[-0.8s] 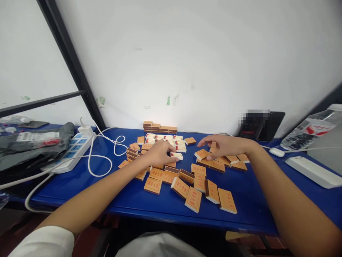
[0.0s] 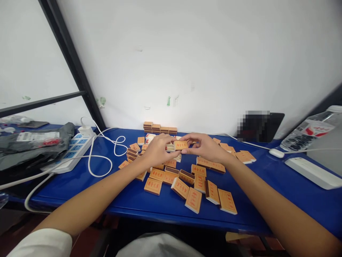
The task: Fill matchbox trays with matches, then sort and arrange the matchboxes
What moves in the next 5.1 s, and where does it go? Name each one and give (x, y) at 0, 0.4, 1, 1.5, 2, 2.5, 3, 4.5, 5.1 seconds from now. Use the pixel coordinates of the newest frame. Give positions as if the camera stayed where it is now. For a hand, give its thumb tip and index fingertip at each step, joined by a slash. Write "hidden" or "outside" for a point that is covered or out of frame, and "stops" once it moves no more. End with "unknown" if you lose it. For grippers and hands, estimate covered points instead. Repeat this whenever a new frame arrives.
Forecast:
orange matchbox sleeve: (181, 145) (176, 141) (193, 133) (191, 138) stops
orange matchbox sleeve: hidden hidden (205, 156) (205, 156) (204, 155) (193, 146) (180, 143) (184, 145) hidden
left hand: (180, 151)/(179, 143) (176, 147)/(176, 139) (177, 150)/(174, 142) (179, 160)/(178, 153) (179, 153)/(178, 147) (180, 154)/(179, 145) (179, 149)/(179, 141) (177, 147)/(173, 138) (183, 155)/(178, 142)
right hand: (182, 151)/(179, 142) (180, 141)/(182, 143) (194, 131)/(198, 135) (193, 138)/(197, 142) (211, 158)/(206, 154) (196, 153)/(194, 145) (183, 146)/(184, 138) (182, 143)/(183, 151) (180, 145)/(180, 148)

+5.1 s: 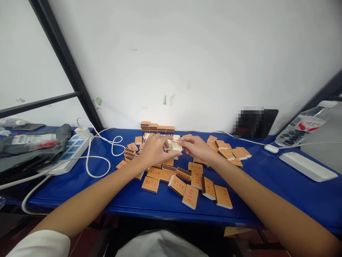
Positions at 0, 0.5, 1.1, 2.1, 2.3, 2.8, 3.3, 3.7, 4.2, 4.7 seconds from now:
white tray of matches: (174, 146) (172, 149) (172, 149) (174, 146) (172, 145) (171, 146) (172, 146) (170, 147) (158, 138) (157, 137)
left hand: (180, 153)/(175, 140) (179, 153)/(174, 151) (168, 149)/(174, 147) (176, 153)/(174, 145) (175, 151)/(172, 144) (177, 152)/(173, 145) (177, 152)/(174, 145) (179, 153)/(175, 146) (165, 142)/(163, 136) (156, 142)/(154, 136)
right hand: (176, 144)/(177, 147) (177, 147)/(178, 150) (174, 151)/(181, 152) (177, 150)/(176, 143) (180, 144)/(179, 143) (177, 146)/(178, 147) (178, 146)/(179, 147) (177, 148)/(178, 150) (187, 150)/(185, 151) (190, 156)/(191, 158)

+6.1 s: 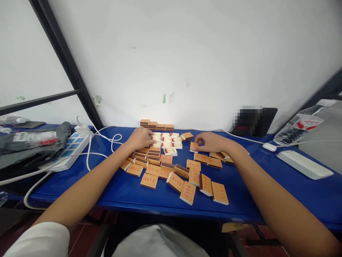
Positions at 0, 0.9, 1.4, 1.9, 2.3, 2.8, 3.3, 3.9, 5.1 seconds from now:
orange matchbox sleeve: (194, 147) (190, 146) (191, 143) (189, 142) (188, 142) (187, 142) (186, 141) (186, 141) hidden
orange matchbox sleeve: (201, 158) (201, 158) (201, 158) (201, 158) (201, 158) (201, 158) (201, 158) (201, 158) (185, 145)
left hand: (155, 141)/(153, 137) (154, 140)/(154, 133) (154, 140)/(154, 132) (154, 140)/(154, 131) (154, 140)/(155, 130) (154, 141)/(155, 130) (154, 141)/(155, 130) (154, 141)/(154, 130) (174, 151)/(176, 140)
right hand: (193, 150)/(196, 146) (196, 150)/(191, 144) (194, 147)/(197, 142) (190, 147)/(194, 137) (187, 146)/(189, 132) (186, 145)/(188, 132) (185, 146)/(189, 133) (190, 136)/(190, 134) (188, 151)/(184, 144)

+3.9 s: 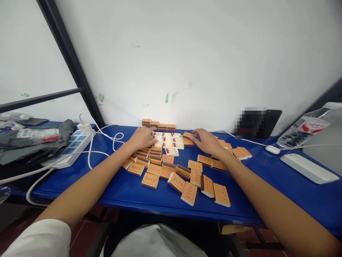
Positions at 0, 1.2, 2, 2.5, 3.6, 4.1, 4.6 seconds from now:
orange matchbox sleeve: (205, 160) (187, 146) (176, 139) (179, 138) (181, 141) hidden hidden
white tray of matches: hidden hidden (167, 140) (167, 138) (171, 141) (174, 144) (172, 143)
left hand: (156, 140)/(156, 130) (176, 151)/(177, 140) (174, 145)/(174, 137) (172, 144)/(171, 136) (176, 147)/(167, 142) (179, 151)/(168, 148) (179, 152)/(177, 135)
right hand: (192, 136)/(192, 134) (189, 151)/(186, 144) (176, 137)/(181, 140) (180, 134)/(186, 141) (174, 138)/(176, 148) (177, 139)/(177, 145) (175, 138)/(175, 142)

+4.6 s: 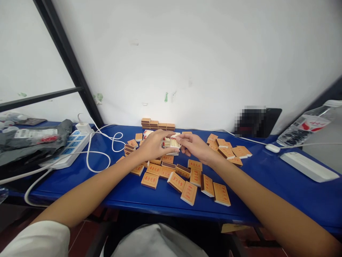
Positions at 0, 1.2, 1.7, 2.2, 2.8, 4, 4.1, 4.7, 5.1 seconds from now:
orange matchbox sleeve: hidden (181, 138) (186, 136) (187, 134) (186, 134) hidden hidden (187, 134) (187, 134)
white tray of matches: (172, 143) (156, 137) (157, 140) stops
orange matchbox sleeve: hidden hidden hidden (145, 144) (145, 143) (174, 137) (178, 135) (191, 126) (196, 131)
white tray of matches: hidden hidden hidden hidden hidden (166, 137) (166, 136) (148, 133) (149, 133)
left hand: (179, 151)/(177, 135) (166, 144)/(163, 138) (159, 145)/(155, 141) (151, 139)/(147, 139) (140, 148)/(141, 144) (170, 144)/(170, 136) (167, 142)/(167, 133) (147, 138)/(146, 133) (148, 140)/(146, 133)
right hand: (175, 138)/(175, 141) (177, 138)/(178, 143) (184, 133)/(184, 137) (188, 132)/(189, 135) (188, 133)/(188, 137) (176, 135)/(180, 138) (179, 134)/(182, 137) (194, 126)/(195, 129) (199, 128)/(201, 130)

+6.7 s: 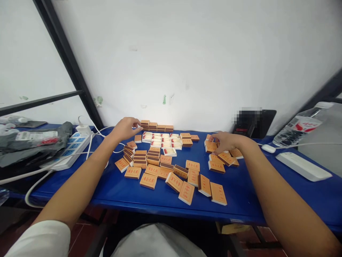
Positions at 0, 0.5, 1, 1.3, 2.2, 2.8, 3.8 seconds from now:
orange matchbox: (211, 146) (204, 147) (200, 153) (197, 149) (171, 137) stops
left hand: (142, 129)/(141, 128) (144, 128)/(143, 128) (150, 132)/(150, 132) (156, 135)/(155, 134) (171, 142)/(172, 134) (171, 143)/(171, 134) (169, 141)/(169, 131)
right hand: (214, 154)/(210, 143) (205, 157)/(205, 145) (204, 168)/(202, 153) (195, 153)/(197, 150) (175, 136)/(178, 138) (175, 136)/(177, 135) (176, 135)/(178, 139)

